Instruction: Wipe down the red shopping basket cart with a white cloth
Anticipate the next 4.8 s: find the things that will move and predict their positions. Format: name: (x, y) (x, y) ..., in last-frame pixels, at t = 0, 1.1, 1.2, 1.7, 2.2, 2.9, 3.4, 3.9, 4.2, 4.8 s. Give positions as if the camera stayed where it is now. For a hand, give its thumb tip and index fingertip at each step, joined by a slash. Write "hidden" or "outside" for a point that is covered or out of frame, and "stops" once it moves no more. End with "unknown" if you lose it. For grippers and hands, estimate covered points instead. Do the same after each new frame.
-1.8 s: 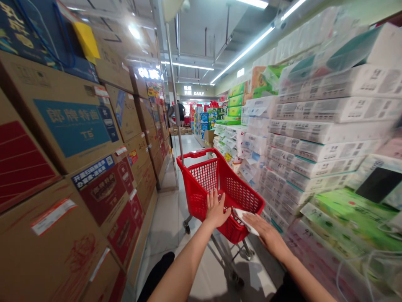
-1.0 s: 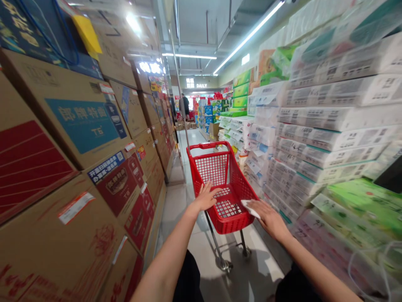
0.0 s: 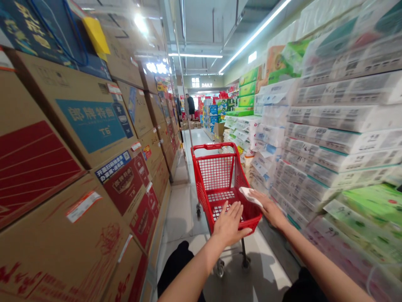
red shopping cart: (224, 189) (230, 197) (232, 196) (240, 190) (244, 191) stops
white cloth: (250, 195) (246, 200) (243, 204) (256, 186) (251, 193) (260, 187) (260, 189) (251, 192) (264, 184) (255, 191)
left hand: (252, 229)/(245, 206) (221, 217)/(225, 205) (220, 206)/(217, 192) (236, 212)/(227, 193) (236, 214)/(225, 193) (236, 215)/(228, 193) (230, 214)/(225, 192) (234, 209)/(232, 190) (234, 209)/(234, 190) (239, 212)/(238, 193)
right hand: (257, 204)/(248, 194) (251, 208)/(242, 197) (250, 213)/(240, 201) (261, 193)/(252, 183) (257, 202)/(246, 190) (264, 195)/(255, 186) (267, 197)/(257, 187) (261, 201)/(248, 189) (270, 198)/(261, 183) (267, 203)/(255, 189)

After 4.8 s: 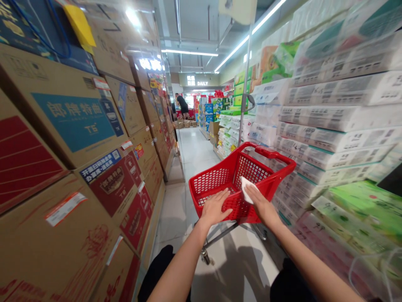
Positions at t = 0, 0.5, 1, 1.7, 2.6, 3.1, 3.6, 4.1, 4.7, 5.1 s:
red shopping cart: (239, 188) (240, 188) (242, 187) (237, 193) (224, 189) (221, 188) (220, 186) (222, 187) (226, 188) (228, 190)
white cloth: (247, 190) (249, 188) (254, 186) (235, 219) (241, 207) (255, 200) (244, 207) (254, 206) (259, 199) (253, 196)
left hand: (232, 210)/(231, 192) (238, 214)/(232, 188) (223, 215)/(220, 195) (232, 226)/(225, 199) (234, 220)/(221, 196) (228, 224)/(226, 197) (234, 222)/(236, 195) (235, 216)/(236, 191) (226, 205)/(230, 183) (226, 205)/(229, 185)
right hand: (259, 201)/(247, 187) (255, 201)/(246, 187) (261, 198)/(252, 184) (243, 235)/(231, 219) (246, 219)/(236, 205) (259, 212)/(252, 198) (250, 221)/(241, 205) (247, 210)/(243, 192) (253, 207)/(250, 189) (254, 208)/(247, 191)

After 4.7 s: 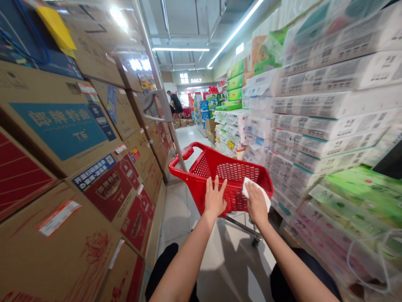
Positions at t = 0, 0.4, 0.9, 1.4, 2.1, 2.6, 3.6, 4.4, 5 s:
white cloth: (256, 193) (250, 190) (238, 190) (250, 192) (236, 185) (242, 190) (211, 187) (209, 198) (218, 202)
left hand: (224, 201)/(226, 179) (223, 201)/(226, 181) (226, 201)/(229, 182) (225, 203)/(227, 183) (245, 193)/(234, 177) (237, 190)/(241, 180) (217, 190)/(210, 176) (210, 204)/(210, 193) (225, 212)/(226, 198)
right hand: (251, 200)/(246, 183) (251, 202)/(243, 186) (237, 200)/(230, 185) (248, 204)/(242, 187) (240, 198)/(237, 183) (249, 201)/(251, 183) (245, 224)/(246, 205) (234, 210)/(236, 206) (233, 208)/(229, 195)

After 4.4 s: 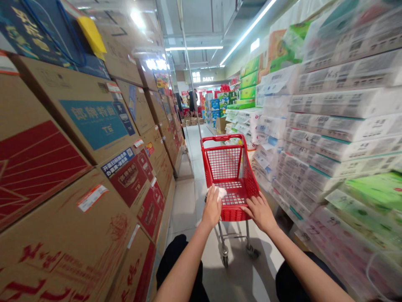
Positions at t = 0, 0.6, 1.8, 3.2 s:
red shopping cart: (230, 180) (232, 179) (229, 176) (240, 178)
white cloth: (219, 194) (227, 198) (214, 195) (235, 197)
left hand: (219, 199)/(220, 189) (234, 208)/(235, 195) (218, 204)/(219, 190) (240, 206)/(242, 193)
right hand: (243, 207)/(245, 204) (243, 204)/(238, 192) (240, 186)/(244, 174) (243, 201)/(260, 181)

